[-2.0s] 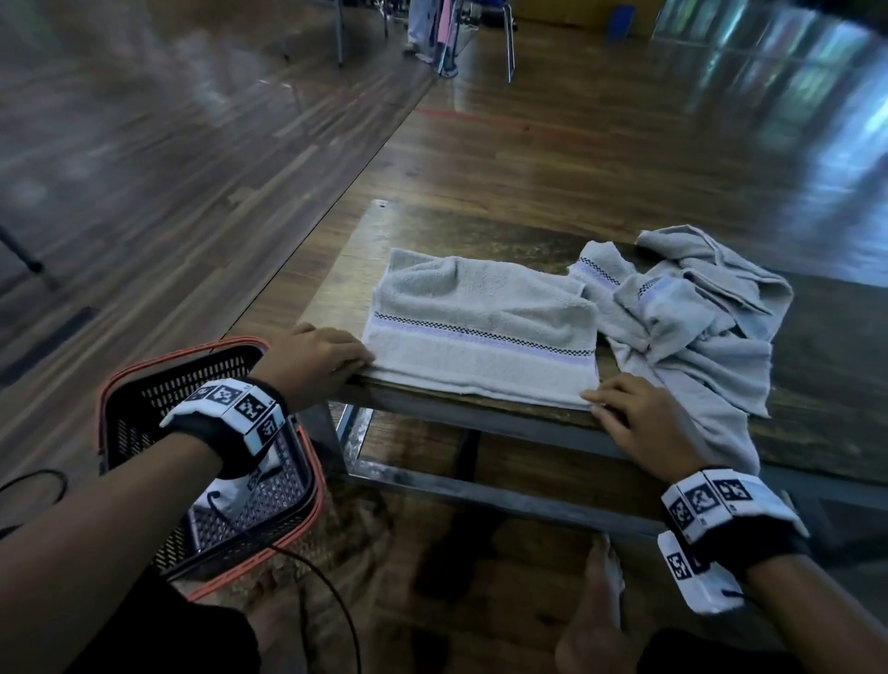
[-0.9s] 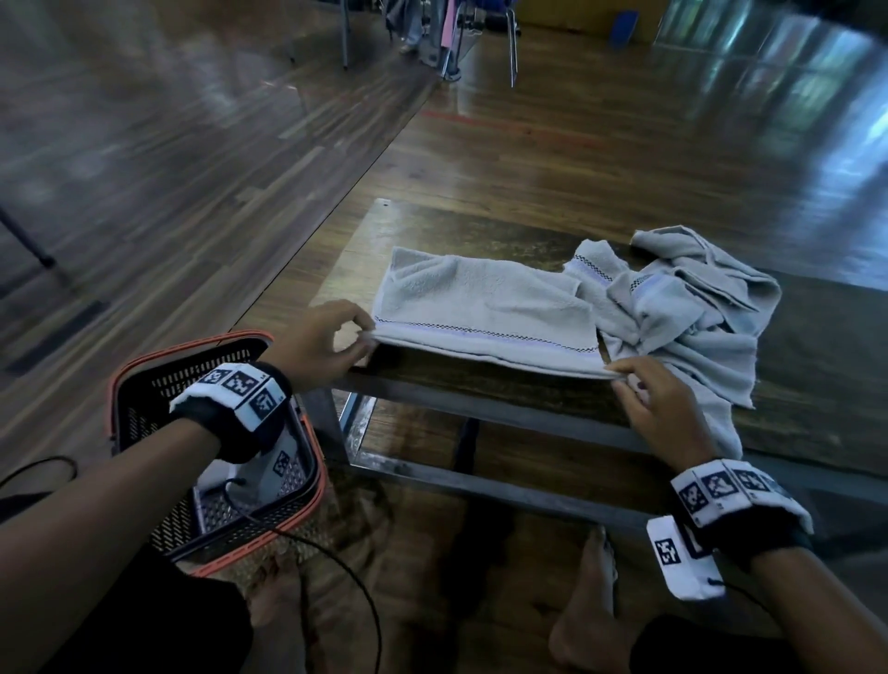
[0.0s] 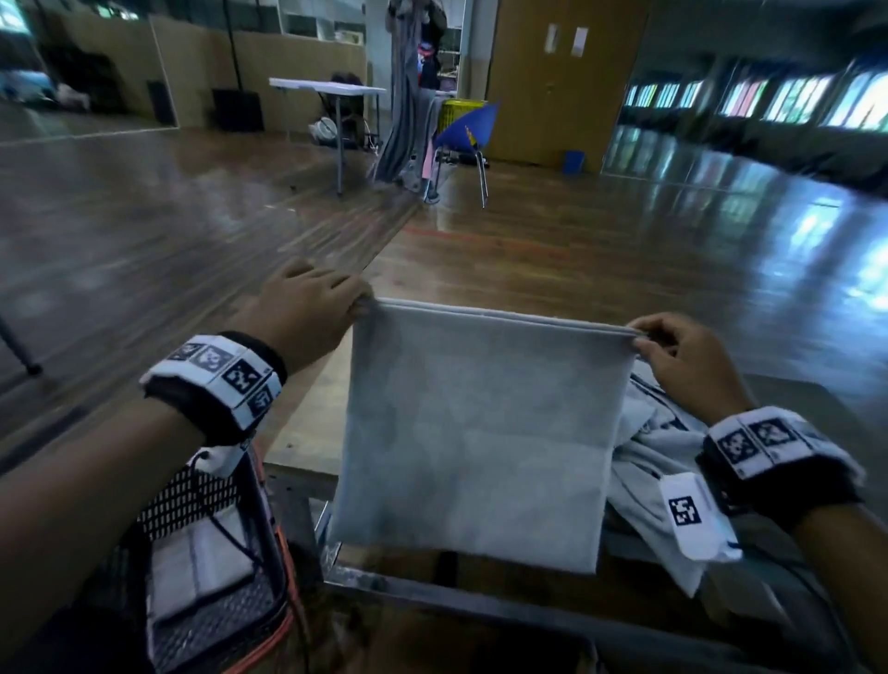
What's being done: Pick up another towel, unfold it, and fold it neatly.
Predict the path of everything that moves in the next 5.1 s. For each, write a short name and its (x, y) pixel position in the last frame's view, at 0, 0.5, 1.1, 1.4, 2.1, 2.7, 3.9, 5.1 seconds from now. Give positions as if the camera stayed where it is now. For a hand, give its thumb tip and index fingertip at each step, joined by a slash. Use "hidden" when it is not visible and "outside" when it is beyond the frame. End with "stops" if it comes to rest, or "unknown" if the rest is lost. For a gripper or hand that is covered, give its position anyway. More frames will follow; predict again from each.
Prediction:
light grey towel with checkered stripe: (479, 438) (470, 475) (468, 439) (469, 450) (465, 453) (473, 462) (469, 466) (469, 447)
left hand: (361, 301)/(360, 302) (361, 481)/(369, 474) (369, 412)/(368, 409) (364, 448)/(369, 440) (348, 490)/(362, 459) (356, 420)/(358, 416) (446, 466)/(444, 425) (487, 530)/(500, 512)
right hand: (635, 342)/(627, 332) (584, 524)/(575, 515) (591, 443)/(587, 433) (587, 489)/(578, 476) (575, 530)/(567, 497) (609, 464)/(597, 453) (492, 469)/(509, 436) (565, 457)/(555, 444)

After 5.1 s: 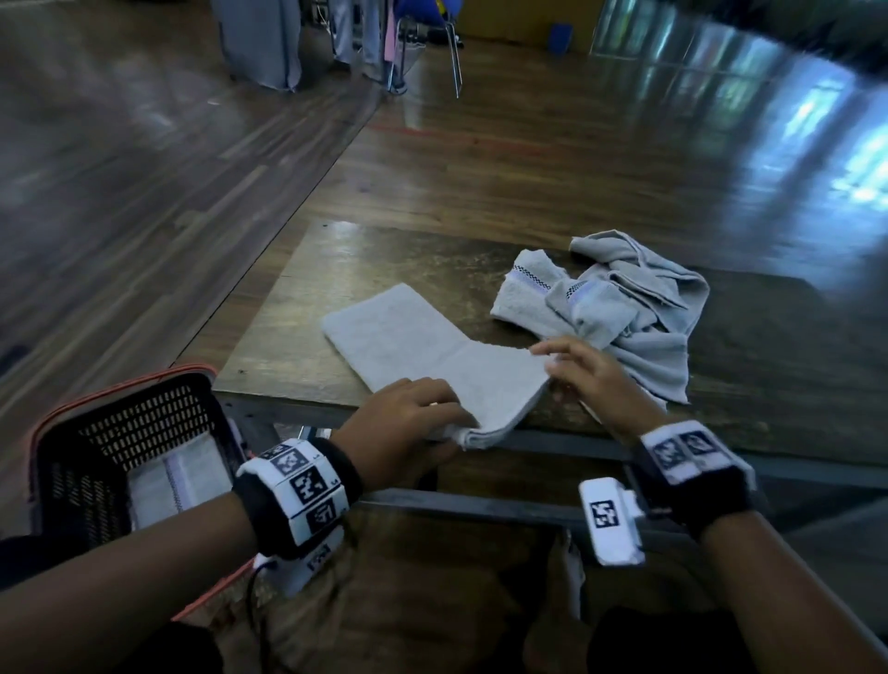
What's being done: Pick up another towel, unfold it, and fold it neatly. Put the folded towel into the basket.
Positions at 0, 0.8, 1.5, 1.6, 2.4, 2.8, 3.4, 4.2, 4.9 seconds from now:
light grey towel with checkered stripe: (437, 361) (446, 371) (433, 394) (433, 391) (432, 388) (432, 381) (427, 381) (417, 588) (162, 596)
left hand: (458, 446)/(471, 427) (379, 339)/(369, 349) (375, 334)/(368, 336) (372, 336)/(365, 338) (376, 332)/(377, 334) (409, 362)/(400, 347) (384, 369)/(356, 391) (363, 589)/(370, 580) (80, 634)/(91, 594)
right hand: (542, 366)/(531, 353) (470, 300)/(467, 300) (470, 342)/(476, 336) (468, 340)/(474, 334) (465, 332)/(467, 332) (444, 353)/(453, 336) (460, 364)/(485, 377) (472, 587)/(465, 564) (219, 546)/(220, 536)

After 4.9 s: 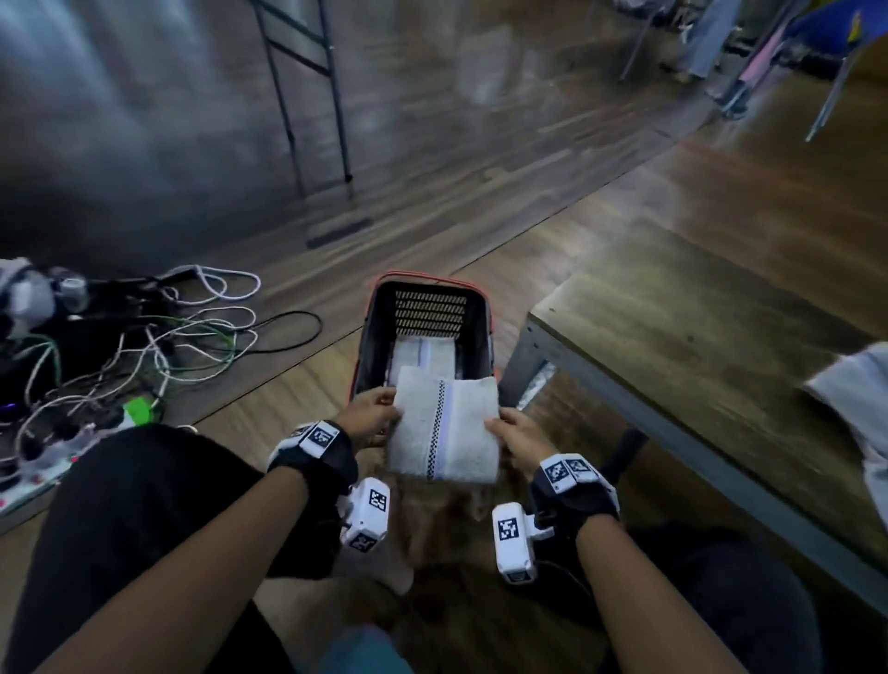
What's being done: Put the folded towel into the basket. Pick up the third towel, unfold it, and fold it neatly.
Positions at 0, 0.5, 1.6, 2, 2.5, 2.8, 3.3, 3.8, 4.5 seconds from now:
light grey towel with checkered stripe: (444, 427) (427, 358) stops
left hand: (399, 415)/(411, 397) (399, 352)/(399, 350) (413, 350)/(406, 332) (410, 349)/(398, 353) (520, 196)/(487, 200) (806, 207)/(761, 211) outside/(878, 422) outside outside
right hand: (485, 421)/(481, 415) (452, 360)/(451, 361) (430, 357)/(444, 341) (438, 360)/(441, 356) (619, 255)/(629, 261) outside outside outside outside

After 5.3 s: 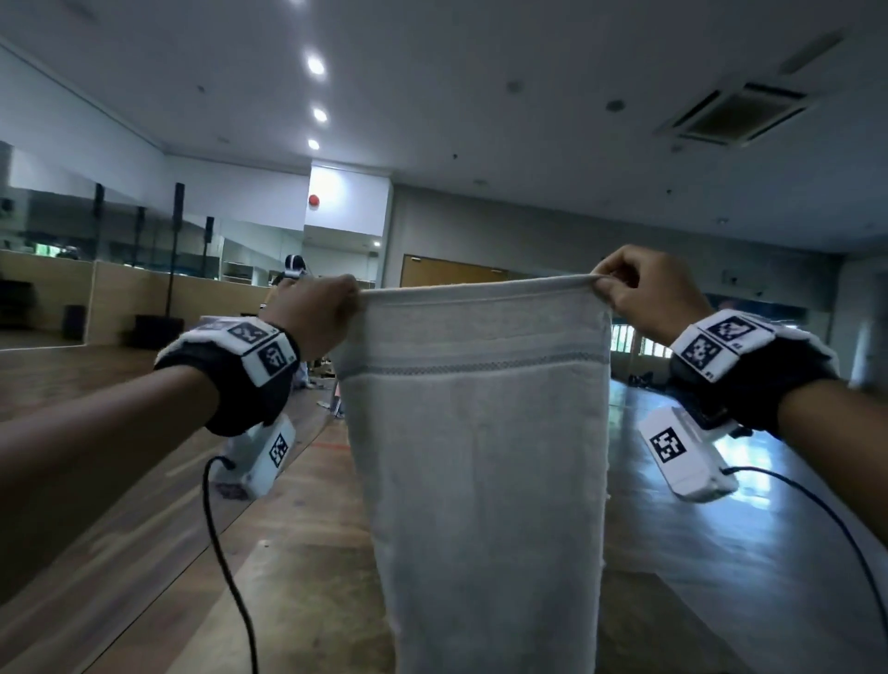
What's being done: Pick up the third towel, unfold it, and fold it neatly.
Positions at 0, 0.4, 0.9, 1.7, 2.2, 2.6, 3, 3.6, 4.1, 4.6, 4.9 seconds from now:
light grey towel with checkered stripe: (486, 472) (433, 430) (392, 494) (344, 663) (349, 653) (348, 654) (356, 664) (353, 669) (346, 672) outside (343, 662)
left hand: (351, 300)/(356, 301) (338, 203)/(329, 208) (285, 348)/(284, 344) outside outside outside outside (242, 535)/(249, 522) (244, 592)/(250, 587) outside (240, 652)/(243, 650)
right hand: (595, 278)/(592, 276) (599, 229)/(596, 228) (504, 357)/(498, 353) outside outside outside outside (492, 554)/(487, 548) (463, 588)/(456, 579) outside (447, 657)/(443, 649)

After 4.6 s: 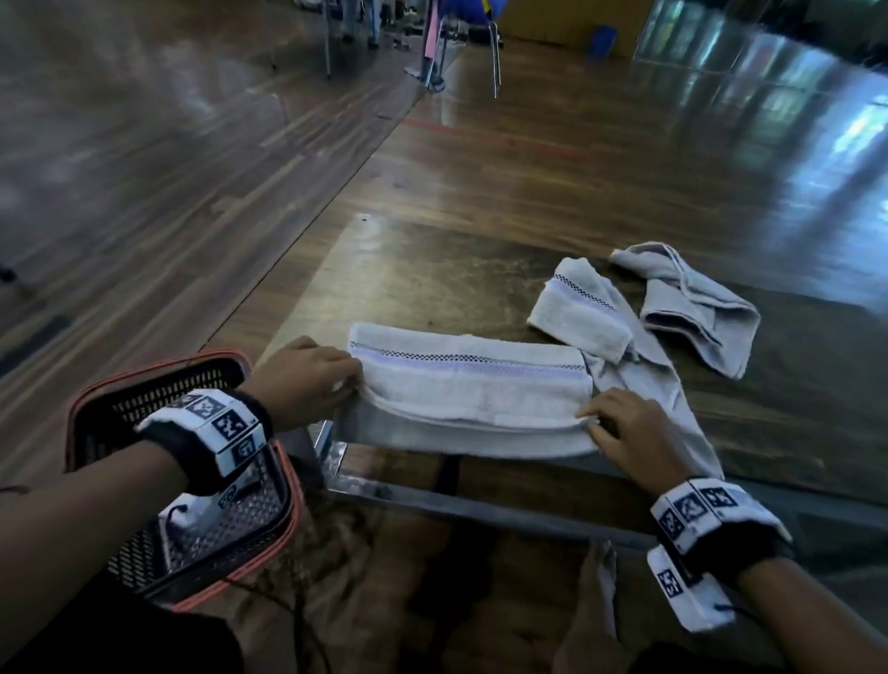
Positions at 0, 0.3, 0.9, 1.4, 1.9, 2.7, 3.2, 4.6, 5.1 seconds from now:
light grey towel with checkered stripe: (469, 389) (466, 353) (464, 358) (459, 372) (465, 382) (475, 383) (448, 359) (512, 394) (477, 386)
left hand: (346, 396)/(348, 389) (348, 327)/(351, 326) (342, 372)/(345, 370) (329, 400)/(336, 390) (334, 393)/(337, 379) (440, 354)/(437, 318) (418, 350)/(395, 290) (459, 359)/(445, 364) (422, 349)/(408, 351)
right hand: (589, 428)/(582, 420) (591, 366)/(587, 357) (590, 418)/(579, 405) (584, 440)/(576, 418) (598, 426)/(593, 414) (527, 352)/(533, 327) (535, 375)/(536, 357) (543, 332)/(542, 329) (496, 323)/(499, 319)

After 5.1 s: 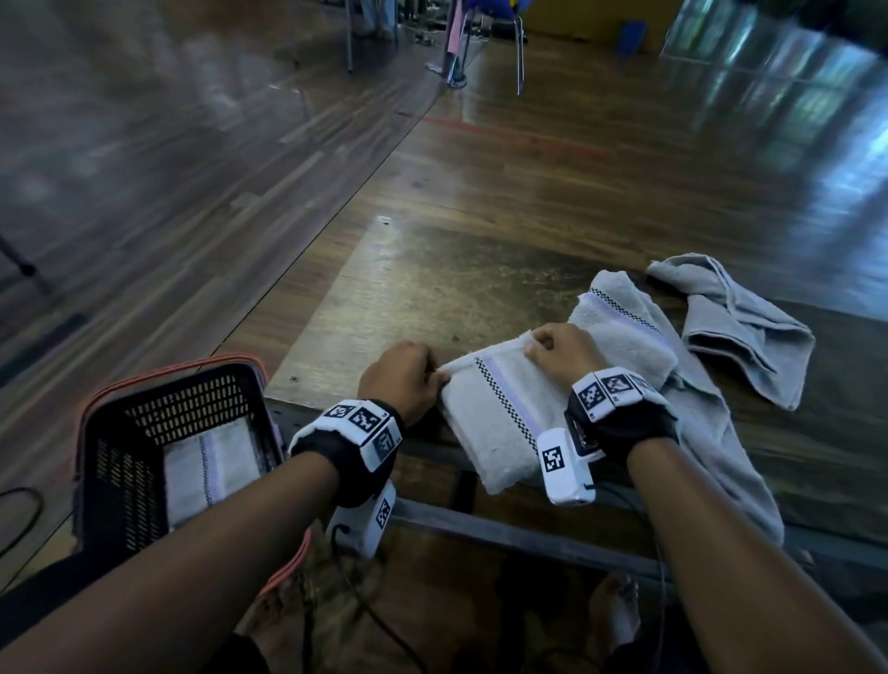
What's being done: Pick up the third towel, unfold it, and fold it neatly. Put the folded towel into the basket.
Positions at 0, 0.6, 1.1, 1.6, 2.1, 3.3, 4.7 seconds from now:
light grey towel with checkered stripe: (505, 410) (495, 426) (499, 427) (503, 421) (497, 399) (495, 617) (211, 457)
left hand: (447, 368)/(432, 369) (442, 356)/(440, 357) (447, 363)/(450, 363) (432, 348)/(437, 346) (472, 381)/(454, 343) (425, 610)/(436, 584) (171, 476)/(167, 466)
right hand: (527, 341)/(529, 336) (548, 365)/(550, 367) (546, 374)/(549, 376) (547, 361)/(538, 367) (521, 376)/(536, 346) (564, 625)/(553, 597) (243, 436)/(247, 438)

